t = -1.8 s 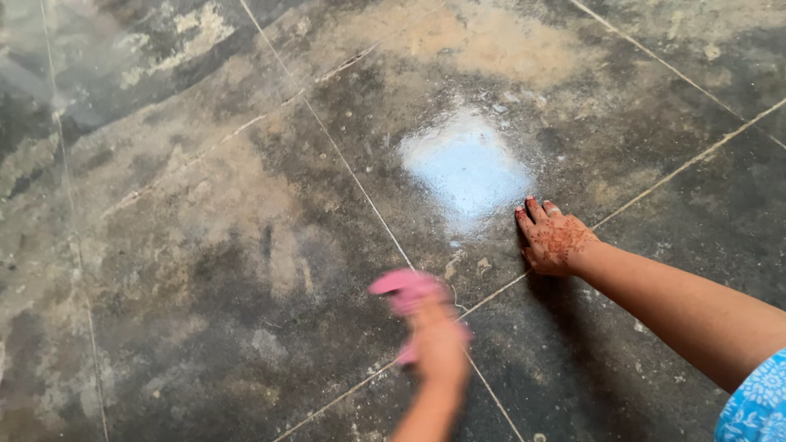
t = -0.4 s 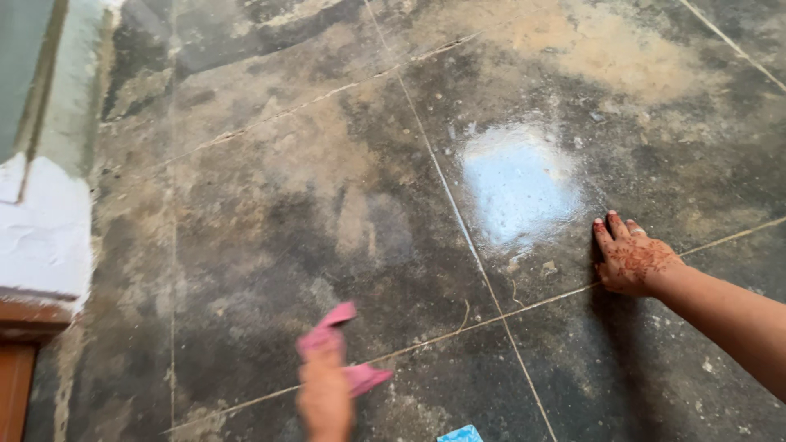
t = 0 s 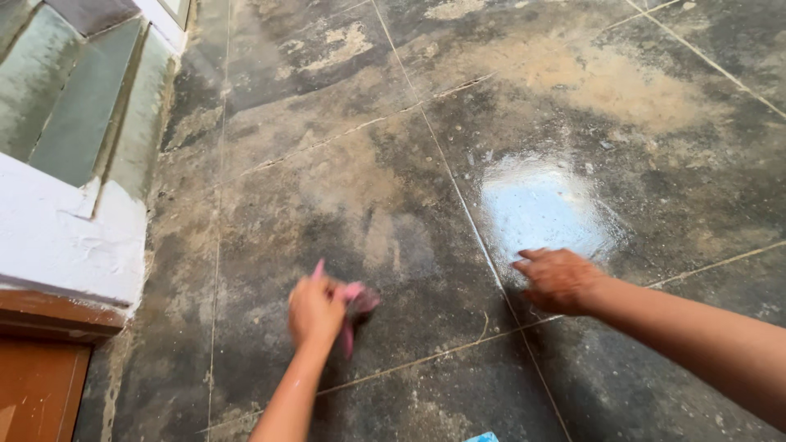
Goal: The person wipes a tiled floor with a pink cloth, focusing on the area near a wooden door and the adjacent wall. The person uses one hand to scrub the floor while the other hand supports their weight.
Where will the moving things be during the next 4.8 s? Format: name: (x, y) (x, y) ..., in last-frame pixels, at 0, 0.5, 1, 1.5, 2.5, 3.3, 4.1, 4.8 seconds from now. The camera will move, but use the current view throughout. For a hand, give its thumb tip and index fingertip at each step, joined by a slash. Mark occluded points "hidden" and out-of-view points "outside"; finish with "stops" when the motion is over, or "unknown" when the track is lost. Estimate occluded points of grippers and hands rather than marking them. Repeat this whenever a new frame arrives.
pink cloth: (348, 303) (443, 288) (438, 272) (343, 268) (376, 240) (258, 297) (206, 402) (239, 368)
left hand: (341, 291)/(336, 292) (397, 297)/(400, 286) (438, 271)/(440, 262) (352, 275)/(349, 279) (392, 247)/(385, 246) (283, 288)/(274, 293) (251, 378)/(244, 382) (251, 383)/(244, 386)
right hand: (520, 292)/(515, 263) (544, 303)/(541, 282) (520, 306)/(508, 279) (483, 274)/(495, 247) (483, 282)/(502, 253) (479, 277)/(496, 249) (486, 274)/(501, 245) (386, 306)/(387, 284)

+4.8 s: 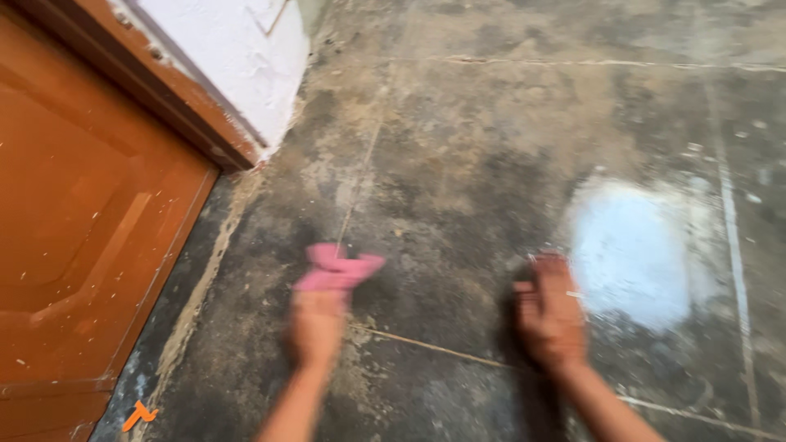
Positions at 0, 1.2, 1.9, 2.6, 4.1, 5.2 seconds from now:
pink cloth: (334, 273) (224, 206) (167, 324) (345, 224) (239, 225) outside
left hand: (339, 292)/(328, 289) (235, 209)/(218, 198) (181, 328)/(164, 317) (334, 245)/(340, 235) (234, 259)/(250, 239) outside
right hand: (523, 289)/(535, 264) (343, 275)/(363, 236) (368, 255)/(377, 210) (364, 289)/(384, 244) (377, 298)/(400, 243) outside

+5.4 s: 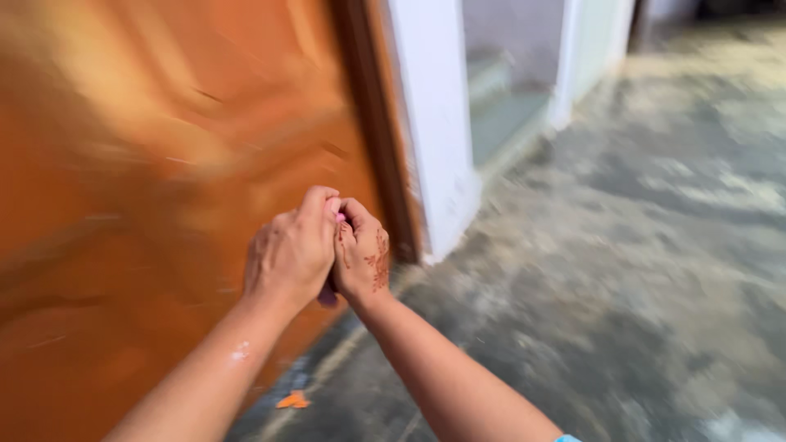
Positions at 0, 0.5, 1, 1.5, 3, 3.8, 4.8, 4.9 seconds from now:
pink cloth: (334, 227) hidden hidden (390, 434) (416, 360) (398, 398) (408, 328) (372, 343)
small orange plastic piece: (292, 400) (292, 400) (292, 400) hidden (483, 230) hidden hidden hidden

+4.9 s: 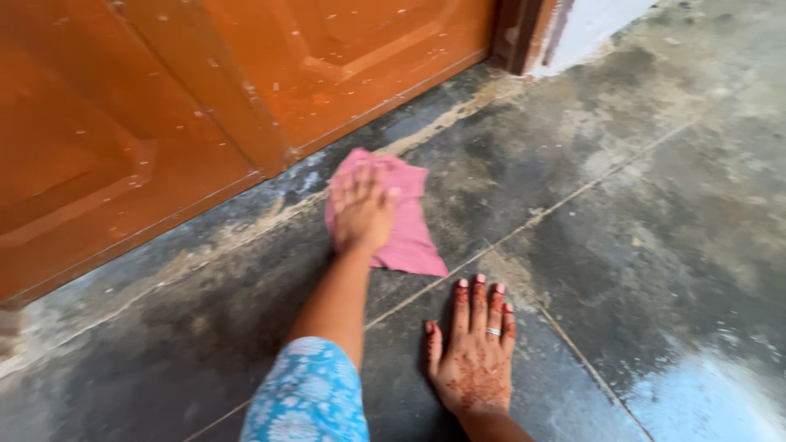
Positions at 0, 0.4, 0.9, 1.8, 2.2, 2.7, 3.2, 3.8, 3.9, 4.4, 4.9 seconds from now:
pink cloth: (383, 215) (276, 295) (310, 313) (305, 282) (317, 218) (243, 249) (287, 239) (141, 320) (123, 363) (78, 419) (113, 311)
left hand: (395, 189)/(380, 161) (291, 269)/(259, 245) (338, 299)/(307, 268) (331, 263)/(304, 226) (347, 195)/(330, 164) (254, 229)/(239, 198) (314, 221)/(315, 210) (175, 297)/(148, 265) (156, 336)/(127, 303) (112, 384)/(79, 347) (131, 277)/(107, 269)
right hand: (433, 322)/(467, 280) (428, 327)/(463, 284) (431, 326)/(466, 285) (362, 273)/(378, 239) (328, 268)/(363, 230) (313, 271)/(359, 227) (329, 264)/(361, 224) (336, 264)/(360, 226) (332, 268)/(352, 229) (203, 360)/(233, 305) (203, 367)/(228, 310)

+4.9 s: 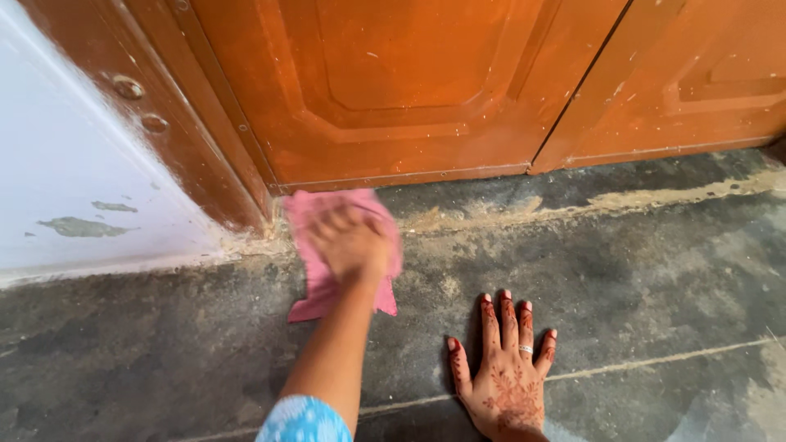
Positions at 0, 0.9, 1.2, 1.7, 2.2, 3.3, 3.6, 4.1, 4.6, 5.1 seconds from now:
pink cloth: (345, 248) (335, 257) (405, 306) (360, 298) (353, 274) (329, 296) (398, 358) (407, 348) (368, 333) (708, 303)
left hand: (378, 223)/(347, 206) (345, 227)/(326, 199) (433, 302)/(424, 261) (405, 273)/(378, 239) (389, 253)/(365, 220) (369, 275)/(341, 240) (440, 343)/(424, 299) (444, 332)/(427, 293) (399, 303)/(380, 296) (758, 302)/(750, 263)
right hand: (456, 339)/(492, 292) (454, 339)/(491, 295) (454, 336)/(491, 289) (455, 338)/(492, 291) (454, 337)/(491, 293) (450, 340)/(488, 293) (451, 341)/(488, 294) (672, 376)/(702, 332) (713, 388)/(758, 349) (729, 392)/(778, 357)

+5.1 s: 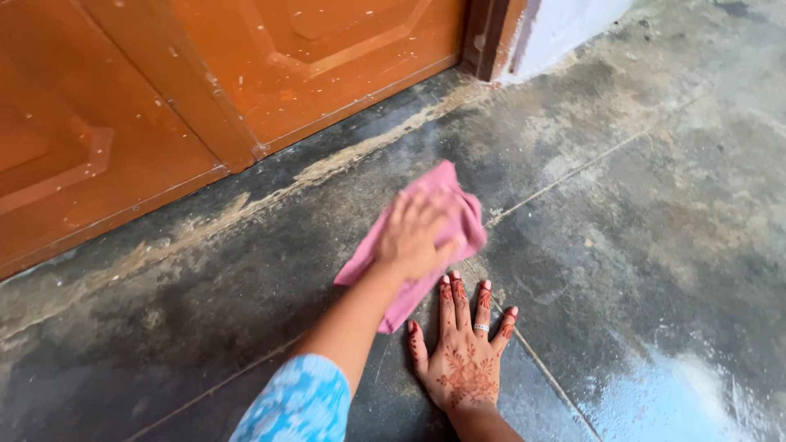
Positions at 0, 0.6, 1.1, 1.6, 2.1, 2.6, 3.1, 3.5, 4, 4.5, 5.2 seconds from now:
pink cloth: (418, 243) (223, 273) (376, 325) (333, 279) (296, 318) hidden hidden hidden hidden hidden outside
left hand: (450, 229)/(445, 194) (247, 268)/(226, 242) (417, 316)/(418, 269) (354, 269)/(349, 231) (335, 334)/(326, 314) unknown
right hand: (412, 325)/(451, 278) (413, 326)/(454, 280) (427, 324)/(452, 283) (422, 317)/(442, 272) (401, 312)/(423, 266) unknown

